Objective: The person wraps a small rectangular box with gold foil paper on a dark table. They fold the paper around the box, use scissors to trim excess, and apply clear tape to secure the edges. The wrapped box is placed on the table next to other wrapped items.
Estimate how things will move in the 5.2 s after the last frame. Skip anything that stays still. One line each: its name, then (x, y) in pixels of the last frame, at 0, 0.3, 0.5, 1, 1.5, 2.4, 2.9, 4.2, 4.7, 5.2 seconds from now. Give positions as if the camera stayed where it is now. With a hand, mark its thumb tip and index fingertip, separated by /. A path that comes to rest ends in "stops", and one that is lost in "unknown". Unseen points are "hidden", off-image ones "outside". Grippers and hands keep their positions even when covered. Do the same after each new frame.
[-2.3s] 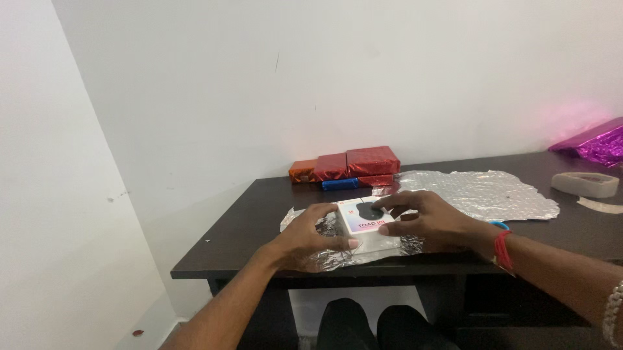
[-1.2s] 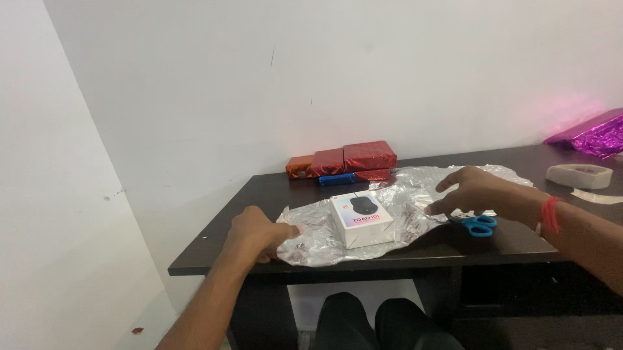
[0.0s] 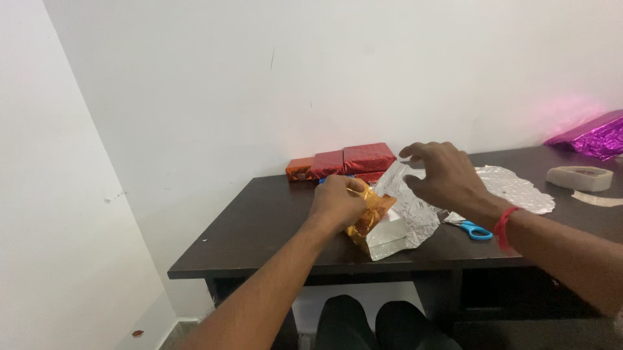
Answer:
gold foil wrapping paper: (387, 216) (373, 219) (363, 223) (356, 223) (355, 224) (362, 224) (361, 224) (362, 229) (363, 228) (363, 222)
left hand: (359, 201)/(360, 188) (367, 214)/(351, 179) (354, 212)/(354, 192) (332, 208)/(331, 200) (313, 239)/(306, 203) (351, 207)/(351, 204) (350, 212)/(339, 210) (355, 212)/(340, 208) (347, 245)/(336, 222) (351, 237)/(354, 210)
right hand: (404, 180)/(401, 153) (379, 218)/(391, 193) (378, 216)/(376, 184) (385, 213)/(371, 193) (369, 211)/(373, 204) (377, 207)/(377, 196) (386, 186)/(390, 169) (382, 219)/(374, 208) (387, 215)/(370, 202) (386, 236)/(379, 221)

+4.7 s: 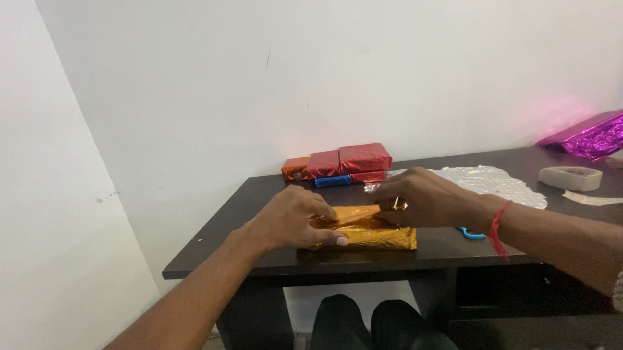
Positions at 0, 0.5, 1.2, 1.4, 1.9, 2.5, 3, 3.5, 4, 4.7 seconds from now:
gold foil wrapping paper: (357, 227) (357, 222) (347, 223) (345, 220) (350, 214) stops
left hand: (341, 244)/(331, 221) (346, 237)/(348, 210) (331, 215)/(285, 195) (338, 227)/(289, 208) (349, 225)/(339, 218) (351, 223)/(336, 208) (356, 219)/(335, 201) (348, 237)/(341, 195) (347, 214)/(341, 194) (342, 222)/(340, 213)
right hand: (381, 215)/(364, 201) (380, 235)/(373, 221) (375, 226)/(369, 213) (376, 226)/(356, 195) (366, 230)/(358, 201) (362, 221)/(355, 197) (361, 220)/(348, 186) (363, 226)/(352, 192) (356, 224)/(348, 193) (359, 225)/(358, 204)

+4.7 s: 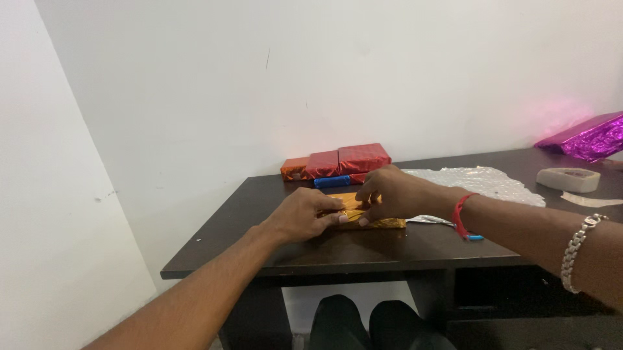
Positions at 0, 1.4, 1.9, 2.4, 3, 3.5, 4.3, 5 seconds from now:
gold foil wrapping paper: (352, 211) (359, 205) (361, 205) (350, 207) (355, 199) (354, 198) (354, 197) (360, 197)
strip of clear tape: (590, 200) (552, 168) (441, 155) (360, 201) (367, 206) (366, 210) (362, 213) (368, 215)
left hand: (343, 220)/(341, 211) (350, 211)/(345, 212) (354, 212)/(348, 207) (351, 219)/(345, 176) (358, 228)/(345, 188) (358, 227)/(342, 168) (360, 229)/(344, 173) (357, 229)/(349, 177)
right hand: (361, 224)/(360, 203) (587, 176)/(594, 183) (428, 142)/(430, 146) (369, 199)/(366, 190) (370, 196)/(371, 195) (364, 201)/(367, 202) (359, 201)/(370, 203) (358, 204)/(370, 208)

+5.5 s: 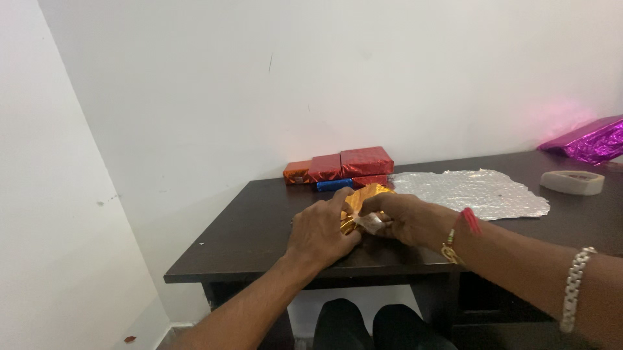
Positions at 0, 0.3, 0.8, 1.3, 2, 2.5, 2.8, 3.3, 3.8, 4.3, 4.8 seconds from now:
gold foil wrapping paper: (358, 203) (356, 210) (350, 216) (343, 221) (343, 221) (343, 221) (343, 221) (347, 221) (345, 220) (337, 224) (337, 224)
blue-handled scissors: (474, 228) (474, 228) (463, 231) (413, 195) (323, 192) (323, 191) (325, 190) (332, 185) (363, 184) (374, 213) (363, 218)
strip of clear tape: (368, 223) (343, 225) (331, 229) (331, 228) (329, 228) (331, 217) (331, 232) (330, 217) (334, 219) (330, 211) (330, 209)
left hand: (359, 233)/(350, 189) (331, 223)/(344, 210) (315, 217)/(316, 203) (327, 220)/(316, 225) (327, 219)/(324, 220) (321, 211)/(327, 213) (319, 242)/(324, 218) (337, 217)/(333, 212) (338, 222)/(332, 218) (330, 208)/(330, 213) (331, 205)/(332, 210)
right hand: (363, 207)/(374, 210) (411, 202)/(417, 204) (471, 235)/(472, 230) (422, 191)/(411, 187) (333, 194)/(329, 181) (332, 195)/(329, 182) (333, 196)/(331, 182) (336, 191)/(333, 184) (372, 190)/(363, 178) (385, 223)/(375, 206) (374, 227)/(365, 215)

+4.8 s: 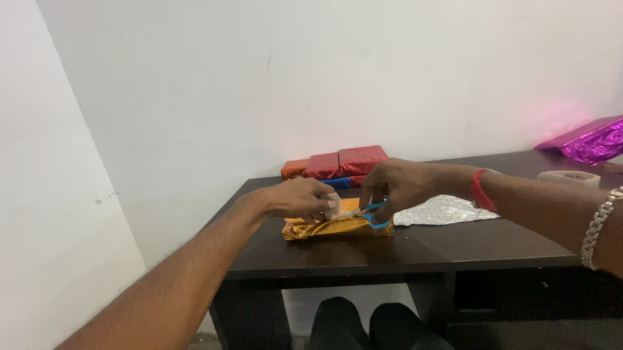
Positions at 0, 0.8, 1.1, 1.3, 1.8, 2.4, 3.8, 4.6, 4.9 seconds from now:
blue-handled scissors: (368, 213) (366, 213) (367, 215) (368, 215) (364, 216) (361, 218) (361, 219) (460, 202) (460, 202)
strip of clear tape: (333, 206) (333, 204) (333, 205) (333, 205) (334, 206) (333, 206) (333, 207) (324, 192) (319, 190)
left hand: (334, 202)/(335, 207) (335, 200)/(336, 204) (334, 200)/(336, 205) (334, 202)/(336, 207) (338, 203)/(336, 208) (337, 202)/(338, 209) (335, 201)/(339, 205) (317, 190)/(321, 200) (317, 189)/(323, 204)
right hand: (377, 224)/(368, 212) (376, 221)/(368, 212) (378, 223)/(368, 214) (379, 224)/(365, 215) (375, 223)/(365, 212) (371, 228)/(363, 217) (369, 231)/(357, 217) (462, 185)/(465, 190) (352, 227)/(344, 203)

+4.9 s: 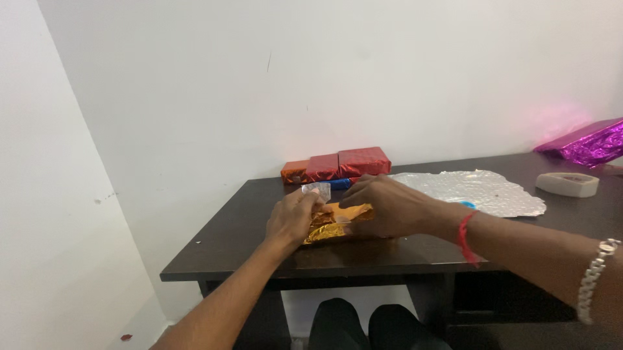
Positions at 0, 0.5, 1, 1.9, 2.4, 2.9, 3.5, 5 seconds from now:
gold foil wrapping paper: (336, 223) (331, 220) (334, 221) (345, 218) (350, 215) (352, 216) (355, 211) (340, 169)
strip of clear tape: (316, 192) (321, 198) (323, 200) (331, 202) (424, 186) hidden hidden hidden
left hand: (315, 192)/(321, 207) (312, 197)/(317, 211) (317, 201)/(319, 211) (330, 205)/(331, 208) (341, 219)/(324, 208) (349, 234)/(316, 204) (352, 245)/(320, 192) (333, 200)/(298, 181)
right hand: (350, 230)/(342, 206) (348, 231)/(344, 221) (349, 233)/(336, 219) (339, 194)/(340, 167) (435, 181)/(434, 181) (399, 190)/(413, 195) (387, 179)/(398, 196) (358, 163)/(378, 127)

